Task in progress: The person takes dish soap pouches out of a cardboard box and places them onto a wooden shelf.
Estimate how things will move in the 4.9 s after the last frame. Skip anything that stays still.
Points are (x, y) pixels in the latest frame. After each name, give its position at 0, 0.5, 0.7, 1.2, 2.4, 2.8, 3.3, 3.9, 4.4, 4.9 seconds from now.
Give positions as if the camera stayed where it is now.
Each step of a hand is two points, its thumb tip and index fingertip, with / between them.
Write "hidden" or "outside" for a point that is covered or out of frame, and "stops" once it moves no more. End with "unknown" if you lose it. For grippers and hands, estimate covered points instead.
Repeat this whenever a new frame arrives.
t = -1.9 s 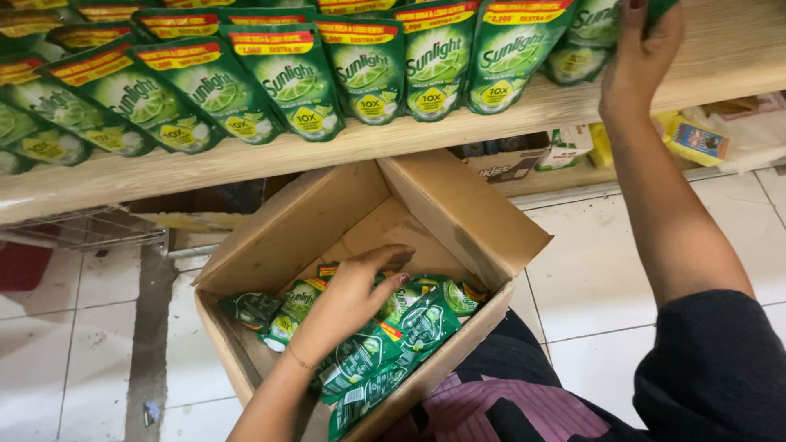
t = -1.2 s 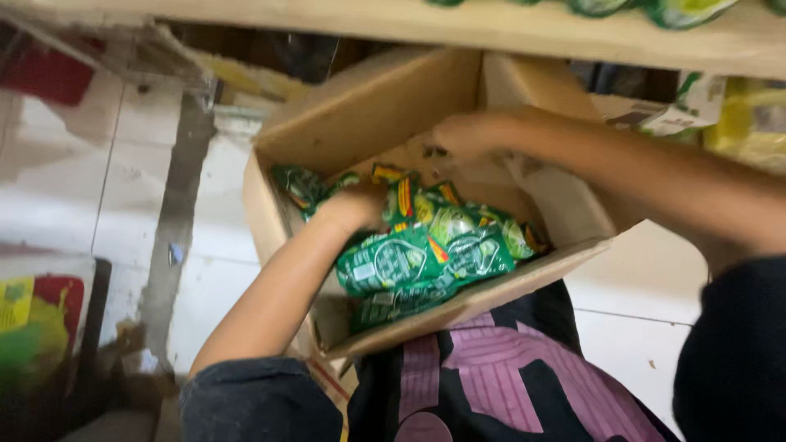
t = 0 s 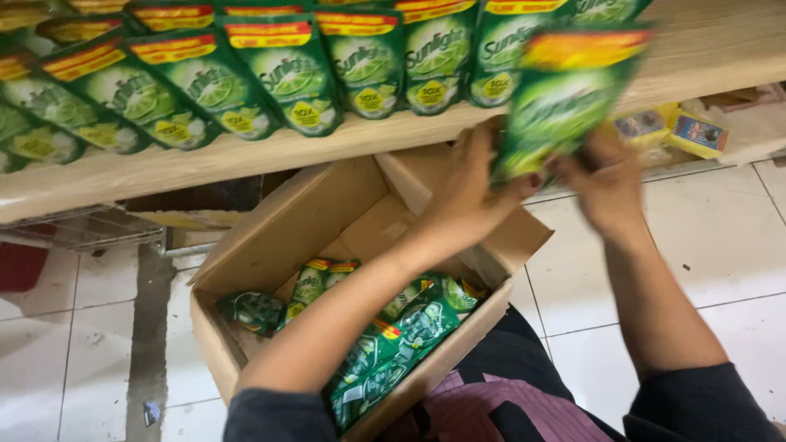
green Sunlight dish soap pouch: (562, 104) (586, 39) (586, 42) hidden (582, 46) stops
green Sunlight dish soap pouch: hidden hidden hidden hidden (411, 189) (760, 30) hidden hidden hidden hidden
green Sunlight dish soap pouch: hidden hidden hidden hidden hidden (389, 277) (381, 275) (363, 250) (307, 229) (355, 239)
left hand: (527, 185)/(504, 127) (576, 139)/(557, 88) (573, 146)/(557, 92) (335, 291)/(323, 268) (430, 258)/(418, 224) (394, 285)/(393, 248) (384, 295)/(372, 253) (367, 243)/(360, 217) (307, 235)/(301, 215) (339, 268)/(307, 245)
right hand: (551, 162)/(552, 151) (579, 80)/(597, 65) (576, 89)/(606, 60) (423, 257)/(410, 239) (438, 233)/(429, 210) (769, 41)/(772, 34) unknown

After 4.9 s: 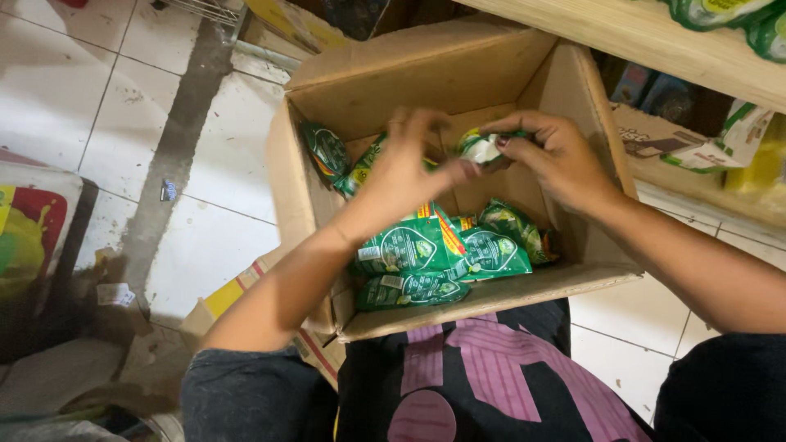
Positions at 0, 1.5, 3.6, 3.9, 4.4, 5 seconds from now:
green Sunlight dish soap pouch: (491, 147) (481, 184) hidden hidden hidden hidden
green Sunlight dish soap pouch: hidden hidden (476, 213) (523, 156) (455, 115) (492, 127)
left hand: (467, 170)/(443, 126) (468, 175)/(449, 161) (478, 197)/(469, 189) (512, 150)/(488, 138) (451, 112)/(466, 105) (481, 161)/(480, 106)
right hand: (502, 148)/(484, 135) (502, 179)/(503, 161) outside (543, 158)/(548, 116) (485, 181)/(479, 125) (513, 130)/(515, 112)

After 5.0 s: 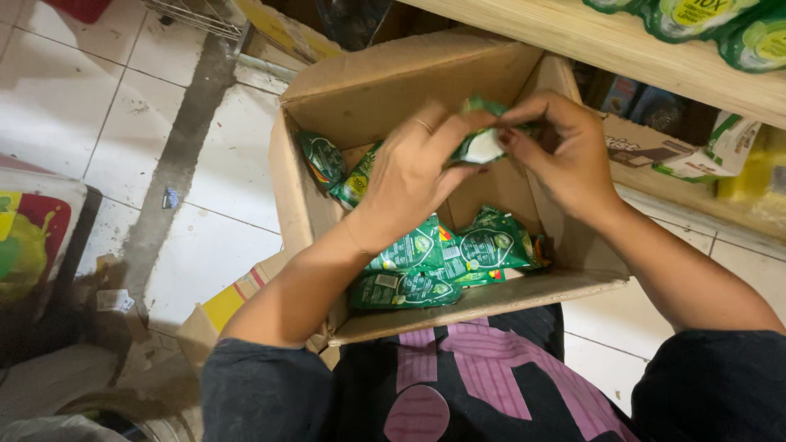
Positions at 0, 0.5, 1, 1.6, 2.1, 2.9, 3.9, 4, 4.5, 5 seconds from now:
green Sunlight dish soap pouch: (485, 135) (473, 163) (489, 157) outside outside hidden hidden hidden hidden hidden
green Sunlight dish soap pouch: hidden hidden hidden hidden hidden hidden (500, 90) (486, 91) (449, 59) (449, 50)
left hand: (474, 167)/(472, 115) (473, 159)/(454, 149) (442, 139)/(470, 151) (632, 260)/(676, 215) (500, 214)/(516, 187) (422, 245)/(439, 235) (473, 115)/(462, 80) (485, 130)/(480, 97) (467, 143)/(440, 76) (454, 127)/(420, 65)
right hand: (506, 138)/(507, 121) (496, 148)/(509, 141) (491, 219)/(492, 207) outside outside (586, 190)/(590, 147) (504, 107)/(489, 103) (503, 98)/(496, 74) (481, 151)/(470, 101) (487, 120)/(501, 103)

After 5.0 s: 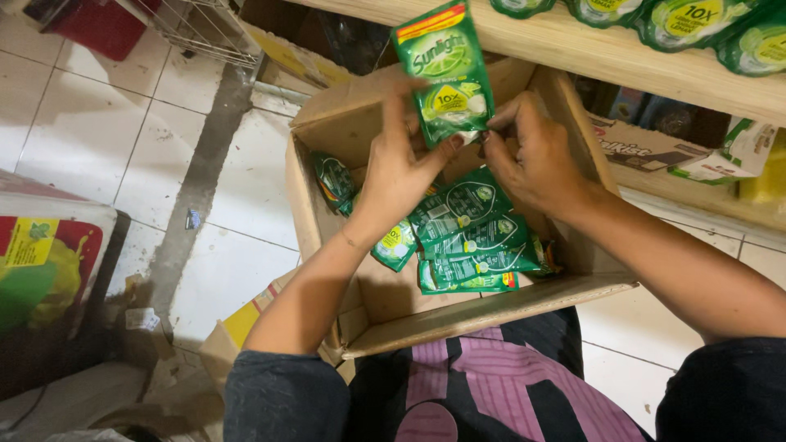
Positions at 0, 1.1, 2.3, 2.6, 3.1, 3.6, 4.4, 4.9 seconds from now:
open cardboard box: (452, 211) (452, 211) (452, 211) (452, 211) (452, 211) (460, 232) (507, 260) (558, 278)
green Sunlight dish soap pouch: (445, 76) (485, 135) outside outside outside hidden hidden hidden
left hand: (454, 146)/(419, 91) (496, 188)/(482, 138) (639, 218)/(653, 198) (624, 195)/(638, 172) (353, 199)/(309, 191) (327, 217)/(322, 212) (383, 162)/(381, 157) (443, 162)/(442, 139)
right hand: (486, 136)/(498, 120) (546, 202)/(552, 166) outside outside (763, 184)/(781, 146) (608, 220)/(608, 184) (627, 378)/(656, 346) (645, 359)/(678, 333)

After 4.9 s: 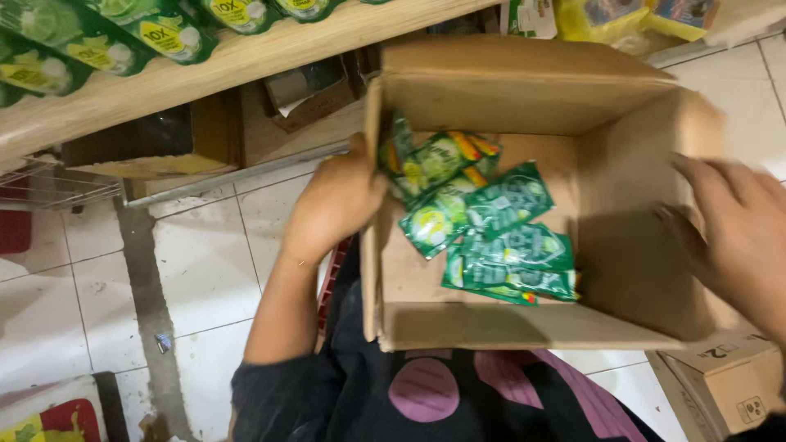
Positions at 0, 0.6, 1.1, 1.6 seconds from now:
open cardboard box: (534, 203) (484, 156) stops
green Sunlight dish soap pouch: (507, 203) (525, 181) (500, 129) (484, 177)
left hand: (376, 173)/(362, 155) (388, 149)/(397, 98) (486, 149)/(498, 164) (461, 169)/(455, 150)
right hand: (653, 217)/(661, 177) (529, 194)/(519, 179) (540, 167)/(569, 102) (505, 180)/(513, 170)

